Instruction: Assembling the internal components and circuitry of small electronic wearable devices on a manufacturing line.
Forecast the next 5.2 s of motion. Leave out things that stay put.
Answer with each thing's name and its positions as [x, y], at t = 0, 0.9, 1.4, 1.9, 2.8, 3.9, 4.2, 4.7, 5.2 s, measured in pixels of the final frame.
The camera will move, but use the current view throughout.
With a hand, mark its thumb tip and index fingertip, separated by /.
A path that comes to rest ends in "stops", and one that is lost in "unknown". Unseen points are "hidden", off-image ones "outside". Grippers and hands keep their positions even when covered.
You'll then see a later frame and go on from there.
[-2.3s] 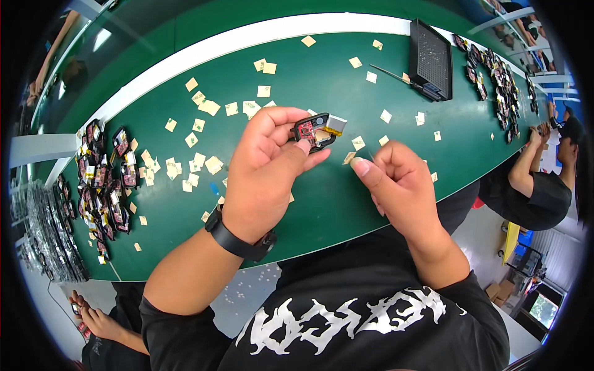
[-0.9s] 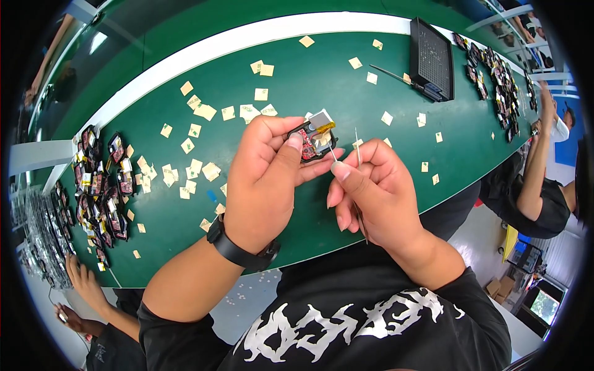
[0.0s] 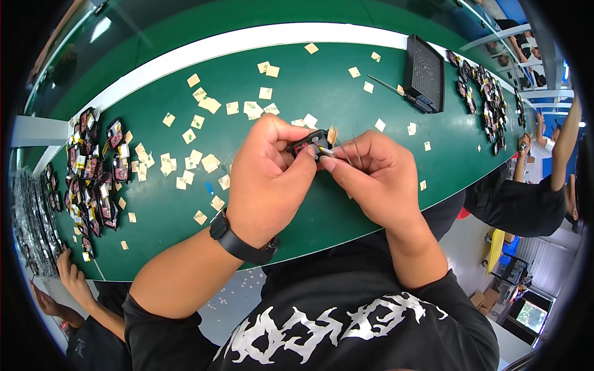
black smartwatch case with battery: [311, 146] [319, 147] [307, 143] [126, 189] hidden [129, 214] stops
black smartwatch case with battery: hidden hidden hidden [465, 104] [459, 165] [404, 152] [417, 143] [416, 160] [388, 174]
metal tweezers: [354, 160] [359, 129] [456, 138] [470, 114] [467, 183] [415, 163] [422, 162] hidden hidden
tan adhesive backing square: [332, 135] [348, 95] [456, 124] hidden hidden hidden hidden hidden hidden
left hand: [310, 151]/[305, 133] [316, 157]/[316, 136] [302, 153]/[299, 128] [124, 194]/[115, 178] [213, 175]/[199, 141] [396, 160]/[401, 130] [411, 154]/[408, 135] [412, 181]/[412, 132] [182, 217]/[145, 203]
right hand: [328, 159]/[335, 161] [326, 148]/[340, 141] [451, 139]/[449, 142] [462, 112]/[470, 108] [454, 189]/[462, 160] [409, 168]/[405, 173] [424, 160]/[420, 162] [419, 164]/[419, 163] [399, 167]/[400, 172]

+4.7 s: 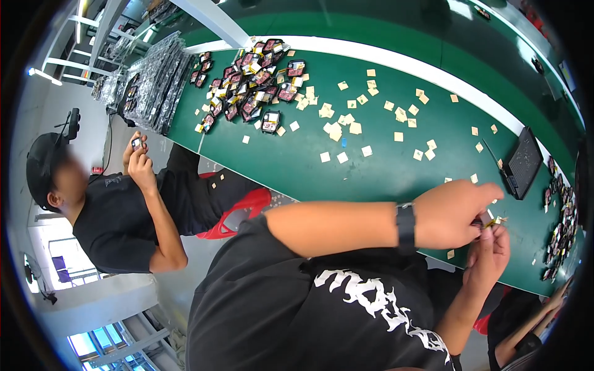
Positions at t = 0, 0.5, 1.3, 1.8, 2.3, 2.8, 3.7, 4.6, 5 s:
black smartwatch case with battery: [271, 122] [273, 119] [289, 126] stops
black smartwatch case with battery: [485, 221] [461, 222] [410, 192] [410, 191] [411, 195] [411, 198] [405, 189] [408, 193] [399, 190]
metal tweezers: hidden hidden [454, 209] [442, 219] [441, 227] [451, 201] hidden hidden [484, 258]
tan adhesive backing square: hidden hidden [452, 191] [436, 210] [435, 221] [453, 177] hidden hidden [475, 250]
left hand: [475, 230]/[493, 194] [309, 150]/[290, 123] [406, 198]/[418, 177] [404, 196]/[419, 178] [402, 199]/[416, 184] [400, 202]/[416, 186] [402, 194]/[411, 177] [392, 202]/[414, 175] [392, 194]/[405, 170]
right hand: [486, 229]/[487, 230] [471, 220]/[470, 227] [428, 209]/[433, 197] [422, 207]/[429, 211] [418, 212]/[421, 213] [418, 199]/[429, 200] [536, 266]/[532, 263] [540, 263]/[542, 263] [471, 252]/[479, 266]

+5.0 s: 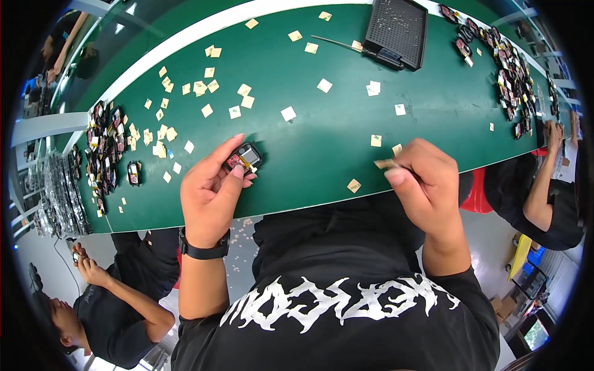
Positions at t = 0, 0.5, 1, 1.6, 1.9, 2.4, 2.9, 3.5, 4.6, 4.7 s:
black smartwatch case with battery: [244, 160] [239, 165] [228, 170] [222, 172] [220, 170] [221, 172] [234, 170] [243, 158] [156, 184] [153, 185]
metal tweezers: [401, 167] [360, 178] [312, 190] [277, 183] [269, 184] [268, 187] [268, 185] hidden [489, 137] [485, 142]
tan adhesive backing square: [383, 164] [325, 129] [327, 137] stops
left hand: [238, 169]/[239, 136] [237, 173]/[241, 140] [232, 178]/[243, 143] [232, 180]/[249, 148] [233, 176]/[247, 146] [235, 175]/[249, 147] [244, 179]/[252, 151] [245, 169]/[250, 137] [146, 184]/[142, 170] [148, 182]/[143, 167]
right hand: [374, 172]/[402, 179] [348, 164]/[367, 175] [327, 186]/[294, 163] [305, 186]/[282, 173] [293, 188]/[273, 172] [295, 193]/[274, 176] [300, 189]/[283, 176] [498, 130]/[503, 120] [487, 134]/[494, 125] [484, 136]/[491, 128]

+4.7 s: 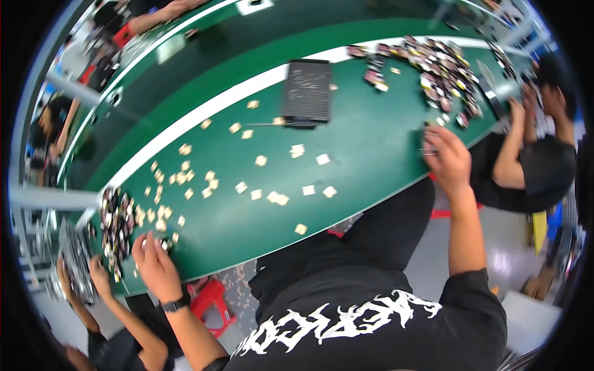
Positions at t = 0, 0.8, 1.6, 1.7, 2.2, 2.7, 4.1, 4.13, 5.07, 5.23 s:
black smartwatch case with battery: [430, 137] [327, 174] [332, 177] [333, 177] [331, 185] [334, 189] [336, 188] [336, 187] [340, 204] [343, 207]
metal tweezers: [431, 152] [374, 205] [358, 191] [358, 189] [380, 185] [372, 204] [363, 170] [363, 169] [368, 219] [373, 222]
tan adhesive backing square: hidden [330, 172] [333, 177] [334, 177] [378, 163] [360, 207] [352, 157] [352, 155] [355, 214] [361, 220]
left hand: [158, 243]/[154, 232] [328, 181]/[330, 160] [326, 188]/[334, 168] [327, 188]/[335, 168] [331, 194]/[342, 173] [330, 196]/[344, 178] [335, 201]/[346, 171] [335, 200]/[346, 169] [324, 218]/[353, 190] [324, 220]/[355, 192]
right hand: [430, 146]/[431, 136] [369, 206]/[373, 205] [342, 188]/[353, 196] [342, 189]/[353, 197] [359, 190]/[365, 180] [354, 203]/[346, 190] [338, 186]/[345, 179] [338, 185]/[344, 179] [374, 220]/[372, 210] [371, 226]/[376, 215]

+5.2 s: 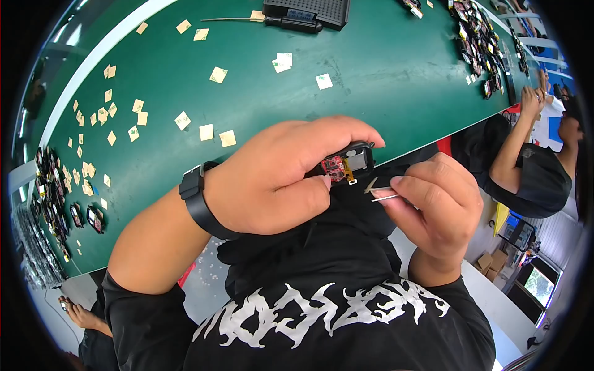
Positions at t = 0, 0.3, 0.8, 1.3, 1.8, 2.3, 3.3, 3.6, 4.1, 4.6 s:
black smartwatch case with battery: [346, 164] [348, 165] [317, 145] [110, 213] [86, 234] [82, 241] stops
black smartwatch case with battery: hidden hidden hidden hidden hidden [347, 133] [267, 106] [270, 97] [262, 93] [261, 91]
metal tweezers: [388, 193] [401, 194] [470, 78] [460, 90] [442, 113] [399, 160] [314, 161] [327, 155] [321, 124] [334, 111]
left hand: [315, 184]/[367, 141] [323, 185]/[376, 143] [321, 163]/[339, 132] [112, 221]/[103, 213] [83, 237]/[76, 237] [273, 95]/[325, 107] [253, 112]/[275, 84] [249, 98]/[281, 76] [244, 88]/[274, 64] [252, 99]/[274, 64]
right hand: [383, 195]/[398, 185] [380, 199]/[418, 188] [455, 73]/[468, 72] [457, 39]/[462, 29] [467, 31]/[468, 28] [372, 158]/[384, 131] [281, 129]/[302, 128] [288, 121]/[314, 125] [284, 152]/[308, 113] [290, 117]/[290, 103]

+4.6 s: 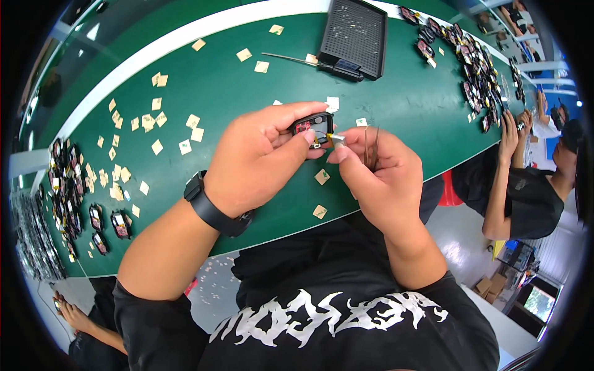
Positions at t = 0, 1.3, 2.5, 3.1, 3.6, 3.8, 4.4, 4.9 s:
black smartwatch case with battery: [314, 129] [314, 129] [108, 242] stops
black smartwatch case with battery: hidden hidden hidden [334, 171] [321, 145] [316, 145] [308, 145] [307, 142]
metal tweezers: [371, 151] [368, 125] hidden [367, 176] [375, 168] [372, 163] [358, 193] [359, 180]
tan adhesive backing square: hidden [356, 93] hidden hidden [370, 127] [357, 137] hidden hidden
left hand: [307, 135]/[325, 107] [308, 141]/[328, 109] [110, 244]/[101, 236] [115, 238]/[104, 212] [325, 161]/[331, 126] [311, 160]/[320, 130] [301, 158]/[312, 126] [297, 153]/[309, 127]
right hand: [336, 153]/[336, 141] [326, 130]/[350, 131] [430, 60]/[440, 61] [332, 193]/[349, 144] [371, 155]/[358, 138] [365, 150]/[353, 156] [346, 167]/[348, 163] [331, 159]/[346, 160]

